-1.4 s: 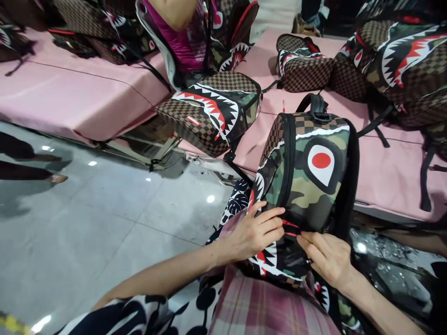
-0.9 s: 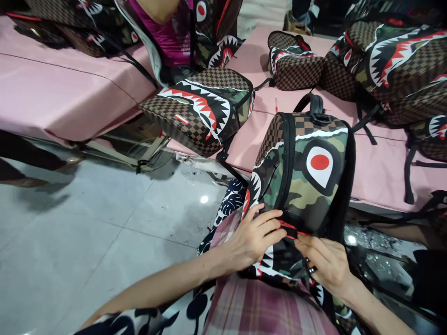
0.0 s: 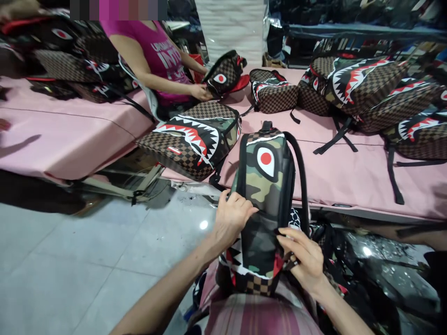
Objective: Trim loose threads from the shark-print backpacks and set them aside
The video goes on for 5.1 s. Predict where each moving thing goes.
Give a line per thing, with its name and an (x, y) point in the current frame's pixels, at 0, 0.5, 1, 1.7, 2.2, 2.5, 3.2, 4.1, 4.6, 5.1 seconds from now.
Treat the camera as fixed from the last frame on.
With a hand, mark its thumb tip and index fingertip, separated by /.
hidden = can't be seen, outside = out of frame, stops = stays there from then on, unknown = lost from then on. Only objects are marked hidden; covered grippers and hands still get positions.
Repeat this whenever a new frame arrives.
camo and checkered shark-print backpack: (262, 212) (262, 210) (259, 209) (259, 208) (258, 208) (258, 208) (260, 208) (262, 215) (291, 151) (297, 130)
small thread snips: (292, 260) (297, 217) (286, 213) (274, 214) (274, 211) (274, 209) (274, 206) (316, 162) (339, 167) (339, 156)
left hand: (257, 208)/(250, 212) (267, 202)/(268, 200) (262, 198)/(259, 202) (258, 193)/(268, 195) (260, 197)/(265, 198) (263, 205)/(262, 203) (266, 198)/(265, 203) (238, 172)/(241, 179) (252, 141)/(255, 144) (289, 147)/(282, 136)
right hand: (290, 247)/(278, 239) (294, 220)/(294, 210) (288, 217)/(288, 207) (276, 211)/(272, 208) (277, 212)/(274, 211) (278, 210)/(275, 207) (281, 208)/(278, 206) (303, 163)/(299, 167) (325, 162)/(326, 148) (324, 156)/(345, 135)

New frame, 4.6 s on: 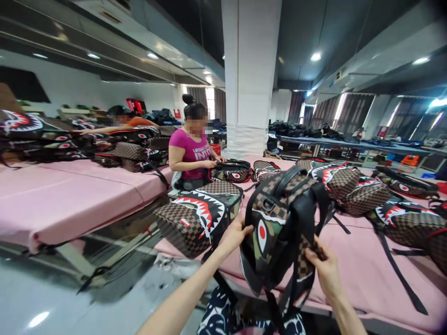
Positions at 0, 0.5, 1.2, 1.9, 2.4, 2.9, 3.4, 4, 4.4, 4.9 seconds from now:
camo and checkered shark-print backpack: (281, 233) (282, 219) (288, 217) (289, 222) (297, 235) (300, 234) (300, 238) (304, 244) (304, 245) (307, 234)
small thread snips: (318, 249) (314, 239) (286, 227) (313, 235) (353, 231) (348, 231) (333, 222) (346, 193) (361, 228) (350, 252)
left hand: (253, 221)/(254, 224) (277, 232)/(272, 224) (272, 224)/(275, 228) (259, 203)/(267, 222) (287, 231)/(281, 216) (284, 223)/(283, 217) (299, 194)/(305, 192) (318, 184)/(324, 193) (312, 174)/(292, 184) (312, 232)/(323, 223)
right hand: (307, 245)/(306, 232) (304, 239)/(314, 223) (292, 233)/(292, 227) (304, 233)/(306, 224) (339, 229)/(341, 222) (334, 223)/(333, 214) (340, 219)/(334, 210) (340, 188)/(340, 195) (356, 225)/(351, 225) (344, 242)/(338, 233)

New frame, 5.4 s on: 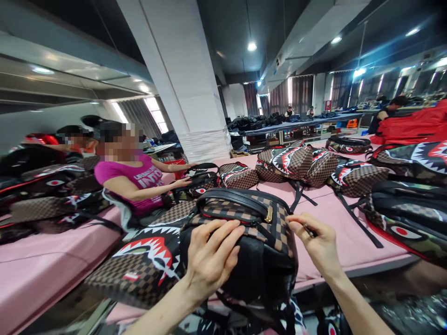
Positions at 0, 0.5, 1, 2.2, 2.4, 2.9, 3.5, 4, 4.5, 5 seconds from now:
camo and checkered shark-print backpack: (243, 249) (237, 252) (229, 261) (211, 264) (212, 262) (214, 256) (233, 257) (232, 259) (227, 265) (231, 275)
small thread snips: (309, 230) (285, 242) (282, 236) (212, 194) (219, 192) (222, 189) (238, 183) (244, 187) (249, 189) (249, 196)
left hand: (232, 246)/(243, 230) (234, 247)/(245, 231) (246, 271)/(249, 247) (254, 267)/(244, 222) (251, 259)/(244, 214) (250, 254)/(243, 216) (218, 191)/(225, 195) (224, 188)/(217, 202) (192, 218)/(200, 213) (197, 269)/(199, 264)
right hand: (289, 223)/(285, 220) (277, 235)/(275, 241) (278, 231)/(278, 230) (201, 212)/(215, 215) (205, 209)/(221, 212) (213, 205)/(219, 206) (226, 194)/(241, 196) (239, 199)/(255, 199) (235, 201)/(257, 203) (236, 210)/(250, 217)

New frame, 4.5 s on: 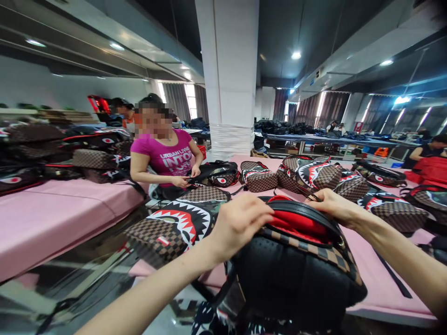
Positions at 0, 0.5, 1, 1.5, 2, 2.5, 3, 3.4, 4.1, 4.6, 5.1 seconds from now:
camo and checkered shark-print backpack: (295, 263) (299, 275) (302, 272) (301, 274) (302, 274) (292, 269) (298, 273) (297, 276) (305, 281) (291, 277) (296, 275)
small thread snips: (314, 197) (313, 204) (313, 204) (315, 207) (314, 206) (314, 286) (291, 269) hidden hidden hidden hidden
left hand: (269, 209)/(272, 207) (268, 258)/(272, 254) (269, 240)/(269, 237) (260, 239)/(261, 244) (264, 240)/(268, 242) (262, 241)/(270, 240) (254, 241)/(260, 239) (266, 238)/(254, 254) (258, 243)/(254, 255) (261, 235)/(256, 253) (257, 239)/(251, 246)
right hand: (300, 205)/(316, 212) (301, 213)/(307, 224) (303, 216)/(308, 224) (302, 216)/(304, 223) (302, 215)/(306, 224) (320, 261)/(302, 248) (303, 250)/(283, 248) (298, 269)/(287, 274) (295, 272)/(287, 271) (297, 272)/(280, 263) (299, 282)/(280, 275)

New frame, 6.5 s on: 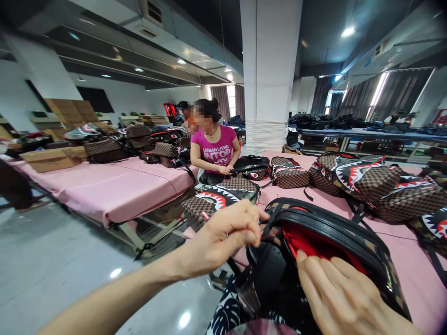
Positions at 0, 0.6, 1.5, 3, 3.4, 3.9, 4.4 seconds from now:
camo and checkered shark-print backpack: (321, 270) (315, 278) (271, 278) (284, 266) (302, 266) (320, 282) (323, 288)
small thread snips: hidden hidden hidden (295, 225) (287, 197) (280, 208) (281, 208)
left hand: (261, 233)/(255, 249) (254, 204)/(243, 213) (230, 206)/(235, 223) (280, 263)/(299, 248) (253, 268)/(273, 253) (287, 281)/(281, 260) (319, 296)/(307, 265)
right hand: (319, 283)/(297, 269) (320, 283)/(292, 272) (286, 256)/(277, 239) (293, 224)/(285, 203) (279, 200)/(279, 199) (283, 206)/(277, 204) (285, 212)/(276, 208)

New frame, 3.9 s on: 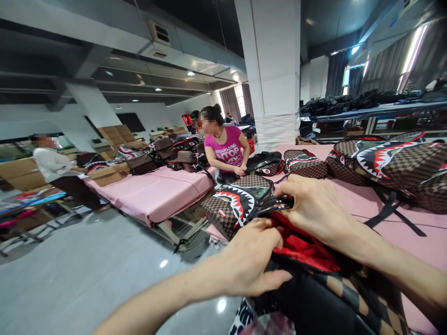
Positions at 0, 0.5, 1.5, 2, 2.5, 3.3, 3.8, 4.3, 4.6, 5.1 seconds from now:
camo and checkered shark-print backpack: (325, 279) (327, 285) (309, 253) (306, 249) (305, 261) (310, 250) (286, 277) (298, 283) (296, 284) (292, 279)
small thread snips: (281, 202) (282, 203) (377, 155) (410, 252) (386, 282) (401, 280) (361, 263) (341, 255) (341, 262) (286, 275)
left hand: (290, 276)/(285, 255) (321, 293)/(309, 260) (296, 197)/(284, 206) (308, 191)/(307, 203) (324, 205)/(307, 219) (269, 209)/(268, 214) (253, 263)/(264, 273) (283, 225)/(290, 231) (277, 237)/(286, 248) (273, 257)/(284, 267)
right hand: (283, 200)/(278, 199) (286, 206)/(278, 202) (351, 165)/(347, 180) (372, 235)/(385, 253) (352, 267)/(363, 286) (359, 262)/(361, 268) unknown

